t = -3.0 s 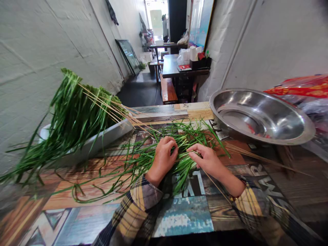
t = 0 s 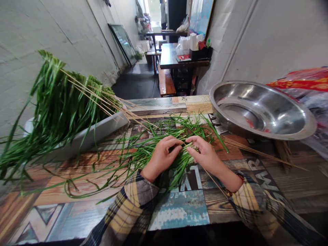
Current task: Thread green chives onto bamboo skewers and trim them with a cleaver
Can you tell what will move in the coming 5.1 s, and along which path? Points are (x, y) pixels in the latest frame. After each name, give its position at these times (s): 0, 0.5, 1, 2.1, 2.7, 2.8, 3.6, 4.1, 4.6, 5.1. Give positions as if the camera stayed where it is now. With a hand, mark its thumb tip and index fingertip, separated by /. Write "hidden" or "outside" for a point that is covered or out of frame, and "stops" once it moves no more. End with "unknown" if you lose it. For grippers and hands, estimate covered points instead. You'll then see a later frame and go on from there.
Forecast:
left hand: (181, 146)/(185, 146) (175, 145)/(177, 144) (178, 144)/(181, 144) (180, 146)/(182, 147) (182, 148)/(185, 150) (180, 145)/(183, 147) (172, 142)/(175, 143) (179, 144)/(182, 145) stops

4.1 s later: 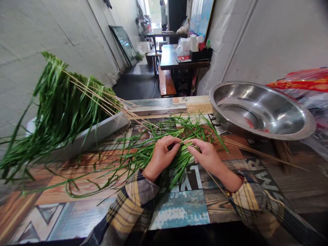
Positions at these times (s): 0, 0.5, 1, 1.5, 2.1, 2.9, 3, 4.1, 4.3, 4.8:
bamboo skewer: (207, 172) (207, 172) (207, 172) (207, 172) (204, 169) (204, 167) (205, 167) (205, 176) (206, 176) (207, 183)
small bunch of green chives: (182, 161) (182, 161) (182, 161) (181, 160) (176, 154) (178, 154) (178, 154) (175, 156) (176, 157) (181, 165)
left hand: (180, 144)/(183, 145) (179, 144)/(182, 145) (179, 145)/(183, 146) (180, 146)/(183, 148) (178, 141)/(178, 147) (181, 144)/(173, 153) (181, 143)/(174, 152) (179, 144)/(173, 153) (181, 146)/(172, 155) (187, 151)/(184, 152)
right hand: (188, 147)/(183, 145) (189, 148)/(183, 144) (188, 148)/(183, 145) (188, 148)/(185, 140) (188, 147)/(185, 140) (188, 149)/(189, 156) (187, 149)/(188, 157) (186, 153)/(185, 162) (186, 154)/(185, 162) (185, 150)/(184, 150)

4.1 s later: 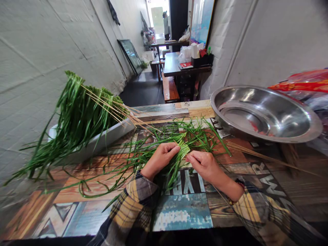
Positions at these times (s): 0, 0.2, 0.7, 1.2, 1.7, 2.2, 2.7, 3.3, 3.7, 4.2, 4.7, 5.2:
bamboo skewer: (208, 178) (208, 179) (209, 186) (209, 187) (210, 187) (208, 183) (210, 184) stops
small bunch of green chives: (178, 159) (179, 160) (183, 167) stops
left hand: (182, 147)/(175, 156) (184, 149)/(175, 158) (189, 154)/(186, 155) (177, 146)/(180, 146) (178, 147)/(180, 149) (181, 147)/(183, 147) (182, 145)/(182, 148) (183, 146)/(182, 147) (183, 146)/(183, 149) (183, 147)/(181, 152) (182, 148)/(181, 152) (186, 150)/(186, 155)
right hand: (189, 156)/(188, 165) (188, 157)/(188, 164) (187, 154)/(187, 153) (189, 150)/(188, 154) (188, 150)/(188, 153) (189, 151)/(185, 148) (190, 152)/(182, 148) (190, 153)/(182, 148) (189, 153)/(183, 149) (188, 153)/(185, 149) (189, 153)/(185, 144) (189, 152)/(187, 147)

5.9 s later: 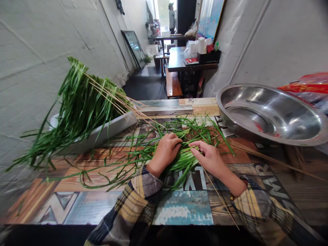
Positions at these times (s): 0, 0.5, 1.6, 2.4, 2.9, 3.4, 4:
left hand: (181, 144)/(183, 143) (178, 144)/(182, 144) (185, 143)/(186, 145) (185, 144)/(185, 145) (186, 147)/(187, 150) (177, 139)/(181, 139) (178, 143)/(181, 144)
right hand: (192, 150)/(189, 147) (192, 149)/(188, 147) (193, 151)/(185, 144) (192, 150)/(187, 144) (192, 150)/(189, 140) (192, 151)/(189, 148) (192, 151)/(189, 148)

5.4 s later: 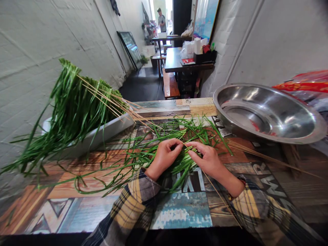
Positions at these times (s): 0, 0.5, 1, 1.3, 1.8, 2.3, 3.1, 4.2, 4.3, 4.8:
left hand: (182, 145)/(184, 148) (183, 146)/(184, 149) (182, 146)/(185, 149) (183, 146)/(186, 149) (184, 147)/(187, 150) (186, 149)/(190, 150) (175, 141)/(179, 140) (176, 147)/(178, 148) (176, 146)/(178, 147) (182, 145)/(184, 143)
right hand: (190, 152)/(185, 146) (191, 152)/(185, 146) (191, 152)/(185, 147) (191, 151)/(187, 139) (190, 151)/(188, 144) (190, 151)/(188, 144) (190, 151)/(187, 148) (189, 151)/(187, 148) (189, 151)/(187, 148) (192, 147)/(189, 144)

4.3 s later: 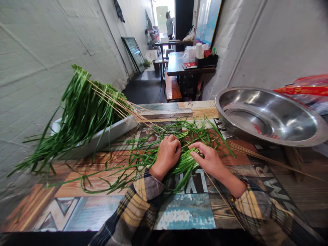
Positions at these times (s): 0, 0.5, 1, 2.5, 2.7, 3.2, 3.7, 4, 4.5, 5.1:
left hand: (179, 147)/(181, 149) (185, 147)/(187, 145) (190, 150)/(190, 153) (182, 144)/(183, 143) (183, 144)/(184, 144) (185, 145)/(187, 146) (186, 146)/(188, 149) stops
right hand: (192, 152)/(189, 149) (195, 148)/(192, 146) (192, 149)/(193, 150) (195, 154)/(197, 154) (195, 152)/(196, 155) (193, 152)/(190, 150) (193, 151)/(188, 148) stops

